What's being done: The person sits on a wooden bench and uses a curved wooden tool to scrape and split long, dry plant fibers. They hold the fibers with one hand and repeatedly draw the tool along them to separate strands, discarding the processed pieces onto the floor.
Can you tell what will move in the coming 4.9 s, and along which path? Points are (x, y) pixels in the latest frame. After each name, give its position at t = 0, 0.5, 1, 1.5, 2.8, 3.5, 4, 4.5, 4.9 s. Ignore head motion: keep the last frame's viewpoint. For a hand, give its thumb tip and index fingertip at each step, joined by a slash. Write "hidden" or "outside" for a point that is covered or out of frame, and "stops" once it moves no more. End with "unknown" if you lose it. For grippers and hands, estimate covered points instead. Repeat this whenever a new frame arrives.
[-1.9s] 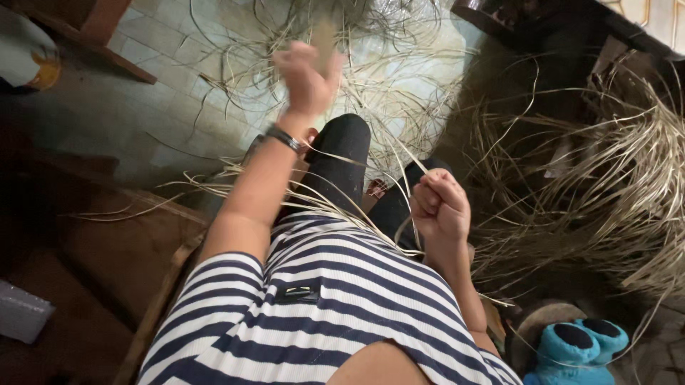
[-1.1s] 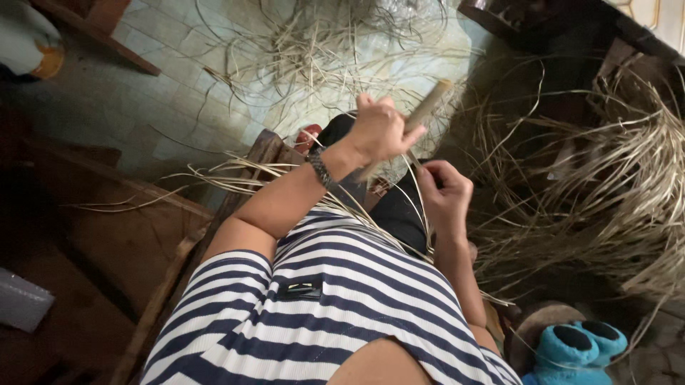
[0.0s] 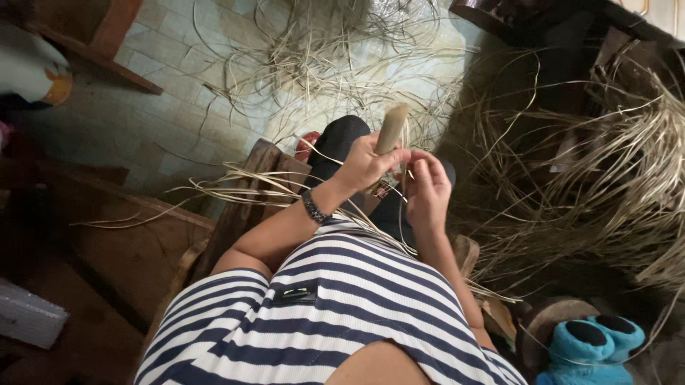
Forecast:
flat wooden scraping tool: (385, 144) (390, 185) (387, 205) (376, 148) (378, 143) (375, 171) (383, 152) (385, 141) (380, 138)
strip of dry plant fibers: (407, 158) (407, 150) (422, 145) (416, 146) (398, 157) (389, 181) (392, 167) (408, 152) (400, 152)
left hand: (413, 155)/(401, 153) (401, 187)/(399, 187) (391, 208)/(391, 202) (395, 165)/(395, 168) (398, 158)/(392, 163) (379, 177)/(370, 174) (387, 167)/(385, 164) (405, 156)/(402, 153) (402, 155)/(399, 155)
right hand: (418, 162)/(412, 154) (402, 161)/(400, 157) (419, 159)/(415, 158) (415, 157)/(409, 158) (399, 162)/(396, 168) (387, 181)/(389, 184) (397, 171)/(393, 172) (409, 157)/(406, 156) (403, 160)/(401, 161)

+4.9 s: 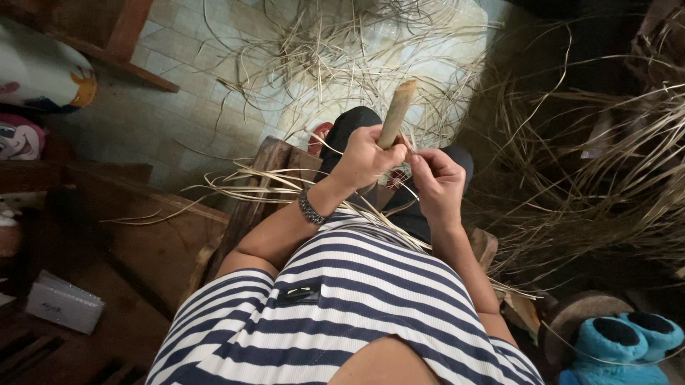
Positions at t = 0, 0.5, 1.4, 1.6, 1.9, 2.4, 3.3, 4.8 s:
flat wooden scraping tool: (389, 134) (387, 120) (388, 139) (380, 136) (361, 114) (309, 35) (350, 88) (343, 95)
left hand: (412, 151)/(409, 152) (395, 133)/(396, 131) (413, 148)/(413, 147) (405, 138)/(408, 137) (388, 110)/(391, 111) (334, 46)/(341, 64) (373, 83)/(350, 80) (362, 87)/(337, 93)
right hand: (413, 156)/(411, 156) (422, 164)/(419, 164) (415, 158)/(411, 154) (411, 160)/(407, 159) (404, 164)/(401, 162) (421, 170)/(415, 173) (417, 169)/(410, 172) (420, 178)/(415, 180)

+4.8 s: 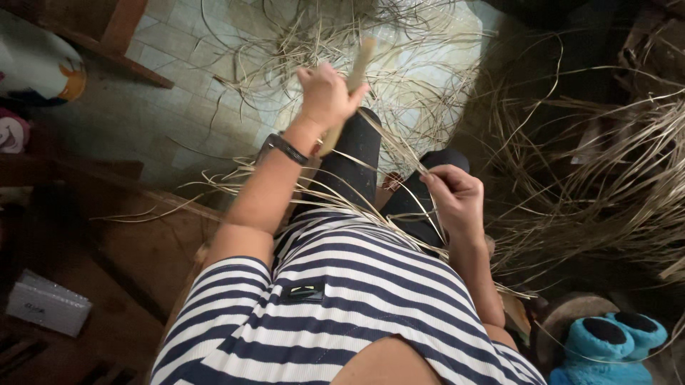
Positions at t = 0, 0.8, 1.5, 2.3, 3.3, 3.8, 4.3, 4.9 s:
flat wooden scraping tool: (348, 94) (396, 173) (321, 90) (357, 101) (390, 126) (395, 133) (412, 139) (333, 44)
strip of dry plant fibers: (409, 156) (400, 185) (434, 138) (407, 148) (421, 138) (418, 147) (420, 149) (416, 163)
left hand: (368, 87)/(341, 92) (423, 159)/(409, 157) (334, 86)/(341, 87) (396, 103)/(382, 125) (415, 133)/(397, 154) (417, 144)/(395, 137) (424, 147)/(398, 156) (349, 44)/(332, 60)
right hand: (426, 177)/(422, 179) (420, 164)/(421, 181) (437, 156)/(429, 153) (420, 171)/(421, 157) (426, 155)/(420, 153) (408, 169)/(404, 165) (417, 169)/(416, 174) (433, 181)/(427, 180)

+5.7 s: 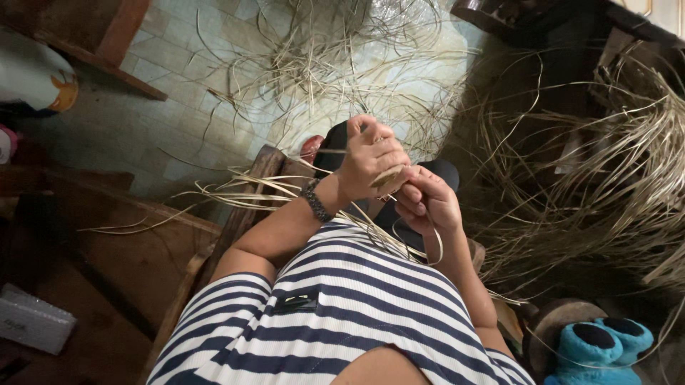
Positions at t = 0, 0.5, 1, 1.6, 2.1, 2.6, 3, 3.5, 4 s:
flat wooden scraping tool: (385, 180) (355, 113) (390, 147) (382, 140) (404, 162) (403, 190) (400, 200) (375, 169) (397, 186)
strip of dry plant fibers: (398, 192) (410, 162) (416, 153) (403, 150) (427, 142) (436, 149) (426, 159) (483, 106) (433, 145)
left hand: (417, 171)/(408, 168) (386, 113)/(377, 112) (417, 160)/(412, 154) (403, 140)/(402, 146) (423, 172)/(418, 174) (403, 191)/(405, 189) (398, 203)/(403, 199) (399, 178)/(398, 181) (398, 187)/(396, 191)
right hand: (411, 175)/(407, 181) (417, 176)/(408, 176) (413, 168)/(408, 166) (402, 170)/(398, 169) (424, 157)/(423, 149) (423, 162)/(425, 161) (431, 156)/(428, 156) (510, 122)/(493, 128) (423, 154)/(419, 155)

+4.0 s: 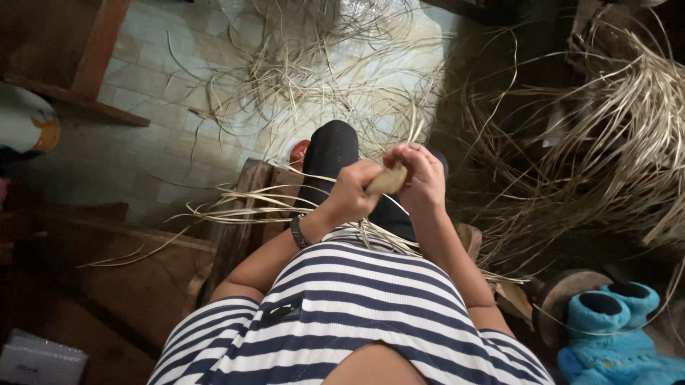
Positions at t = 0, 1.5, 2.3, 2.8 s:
flat wooden scraping tool: (382, 183) (377, 187) (370, 191) (364, 151)
strip of dry plant fibers: (412, 137) (404, 135) (444, 80) (408, 129)
left hand: (384, 184)/(382, 188) (386, 186)/(383, 186) (390, 199)/(393, 199) (379, 155)/(378, 169)
right hand: (404, 147)/(400, 149) (397, 148)/(392, 145) (438, 90)/(411, 89) (399, 139)/(395, 139)

